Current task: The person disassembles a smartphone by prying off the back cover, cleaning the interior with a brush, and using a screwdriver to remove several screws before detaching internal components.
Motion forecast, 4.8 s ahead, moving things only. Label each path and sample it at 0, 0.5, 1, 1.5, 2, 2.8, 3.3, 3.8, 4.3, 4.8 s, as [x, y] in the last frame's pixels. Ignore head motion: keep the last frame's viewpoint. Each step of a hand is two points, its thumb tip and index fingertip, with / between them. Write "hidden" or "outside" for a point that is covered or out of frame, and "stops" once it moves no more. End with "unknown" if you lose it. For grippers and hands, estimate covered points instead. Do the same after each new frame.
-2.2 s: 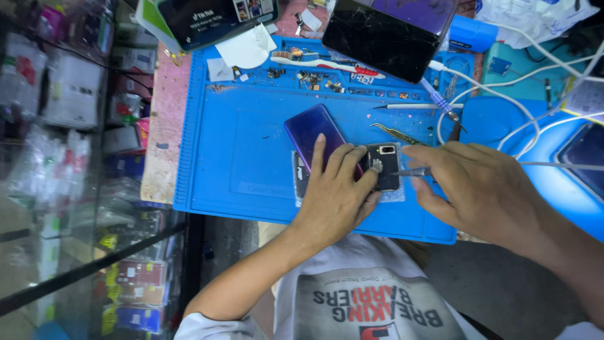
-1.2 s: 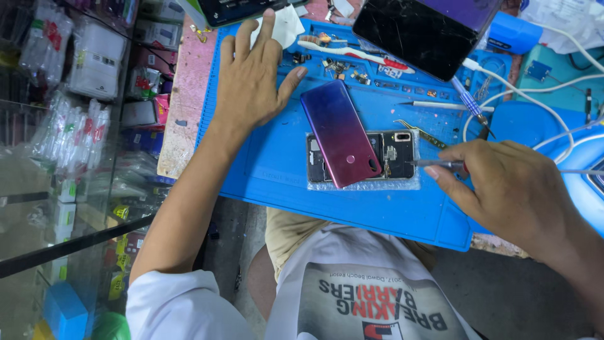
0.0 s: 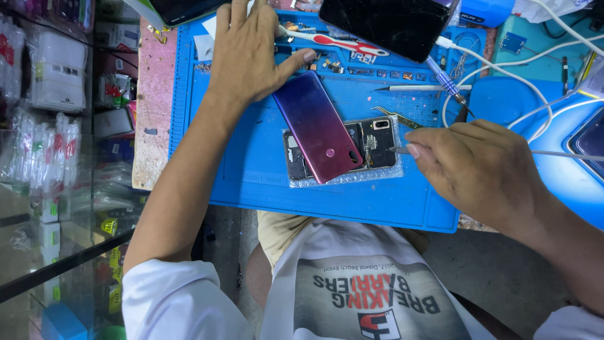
silver screwdriver with red cap: [406, 150] [410, 151] [411, 148] [441, 156] [421, 165] [415, 164] [400, 159] [400, 164] [412, 162] [407, 162]
left hand: [312, 57]/[271, 36] [303, 70]/[285, 44] [377, 155]/[381, 142] [352, 147]/[344, 139] [264, 159]/[258, 140] [367, 173]/[366, 153] [367, 173]/[366, 156] [364, 177]/[366, 145] [362, 177]/[361, 120] [363, 175]/[353, 110]
right hand: [412, 156]/[416, 145] [417, 154]/[411, 130] [411, 158]/[414, 139] [436, 169]/[448, 157] [422, 177]/[442, 170] [420, 176]/[431, 166] [406, 170]/[410, 156] [408, 173]/[403, 152] [414, 170]/[411, 150] [416, 172]/[412, 151]

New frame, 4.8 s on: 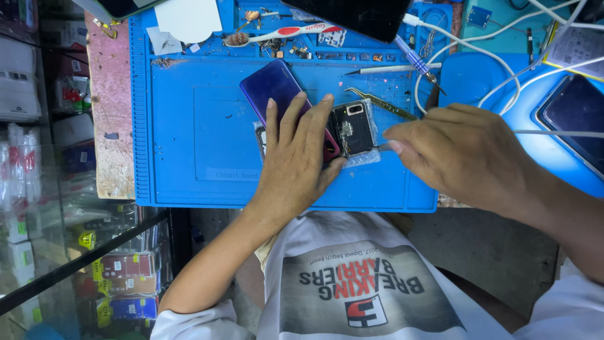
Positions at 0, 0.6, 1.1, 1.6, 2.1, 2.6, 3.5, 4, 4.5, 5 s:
silver screwdriver with red cap: [387, 147] [421, 130] [399, 106] [400, 108] [385, 135] [361, 73] [400, 94] stops
left hand: [344, 164]/[326, 97] [349, 151]/[341, 144] [205, 144]/[187, 153] [207, 144]/[196, 147] [321, 130]/[337, 124] [159, 137]/[158, 130] [326, 166]/[323, 137] [326, 162]/[324, 135] [327, 159]/[323, 133] [333, 159]/[328, 132]
right hand: [397, 157]/[390, 135] [411, 136]/[436, 118] [395, 108]/[415, 96] [394, 112]/[415, 98] [392, 125]/[403, 120] [374, 77]/[384, 75] [356, 119]/[359, 87] unknown

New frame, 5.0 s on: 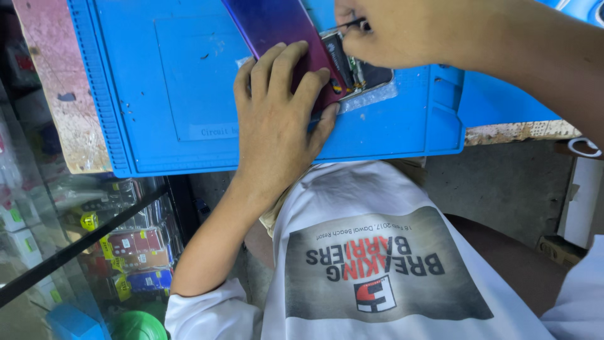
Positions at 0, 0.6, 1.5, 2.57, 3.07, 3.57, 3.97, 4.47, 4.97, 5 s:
purple-pink gradient phone back cover: [281, 33] [281, 33] [255, 11] hidden [334, 65] [244, 33] [264, 25] stops
gold curved tweezers: [382, 18] [382, 18] [394, 12] [407, 91] [403, 79] [411, 92] [428, 49] [430, 68] stops
black motherboard cover with camera window: [376, 72] [376, 72] [366, 43] hidden [372, 40] [363, 41] [358, 63] [354, 74] stops
opened smartphone body: [338, 64] [337, 66] [332, 66] hidden [340, 64] [334, 64] [320, 75] [322, 79] [326, 83] [327, 82]
left hand: [333, 109]/[324, 74] [338, 92]/[347, 62] [352, 88]/[355, 25] unknown
right hand: [350, 32]/[344, 13] [385, 91]/[391, 67] [404, 49]/[407, 29] [389, 94]/[401, 84] [386, 80]/[399, 69] [399, 96]/[413, 83] [411, 79]/[418, 48] [375, 106]/outside [371, 108]/outside [371, 108]/outside

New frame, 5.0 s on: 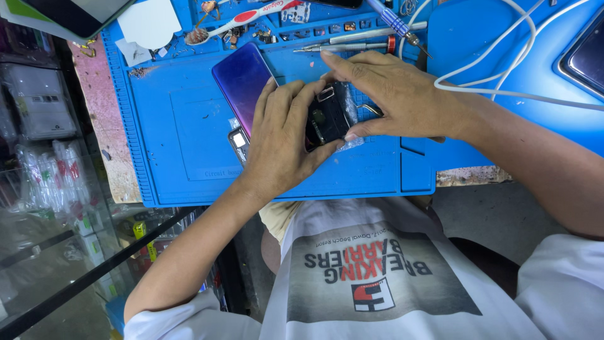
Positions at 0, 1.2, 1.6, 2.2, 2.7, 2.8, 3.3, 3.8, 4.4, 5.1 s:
purple-pink gradient phone back cover: [247, 85] [257, 78] [253, 82] [256, 98] [255, 98] [257, 97] [249, 97] [250, 96] stops
black motherboard cover with camera window: [330, 112] [305, 109] [324, 114] [337, 116] [341, 107] [344, 107] [348, 105] [354, 109] [344, 108] [333, 96]
left hand: [340, 148]/[320, 80] [312, 144]/[282, 73] [333, 151]/[306, 78] [310, 141]/[306, 135] [310, 140]/[302, 130] [311, 136]/[302, 123] [323, 146]/[306, 122] [317, 139]/[310, 126] [311, 137]/[306, 130] [308, 141]/[296, 116]
right hand: [353, 138]/[326, 52] [360, 138]/[336, 114] [343, 143]/[324, 74] [338, 134]/[335, 88] [343, 124]/[342, 79] [345, 124]/[345, 80] [349, 121]/[349, 74] [352, 124]/[361, 79] [344, 118]/[344, 63] [340, 109]/[334, 53]

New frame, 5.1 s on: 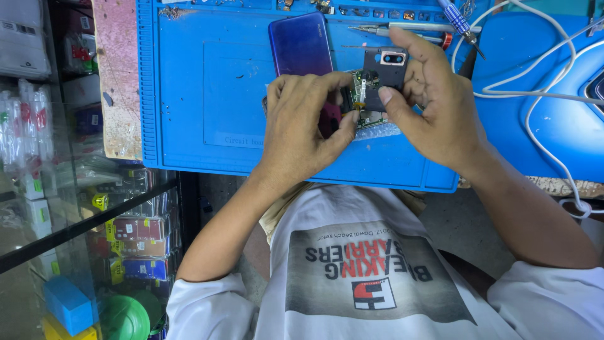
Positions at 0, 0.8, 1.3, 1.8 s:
purple-pink gradient phone back cover: [302, 59] [301, 73] [298, 54] [139, 40]
black motherboard cover with camera window: [383, 78] [437, 70] [379, 130] [407, 75]
left hand: [349, 121]/[343, 92] [330, 84]/[262, 33] [314, 80]/[261, 21] [81, 21]/[129, 15]
right hand: [385, 94]/[399, 33] [443, 88]/[485, 24] [380, 144]/[402, 104] [415, 104]/[431, 65]

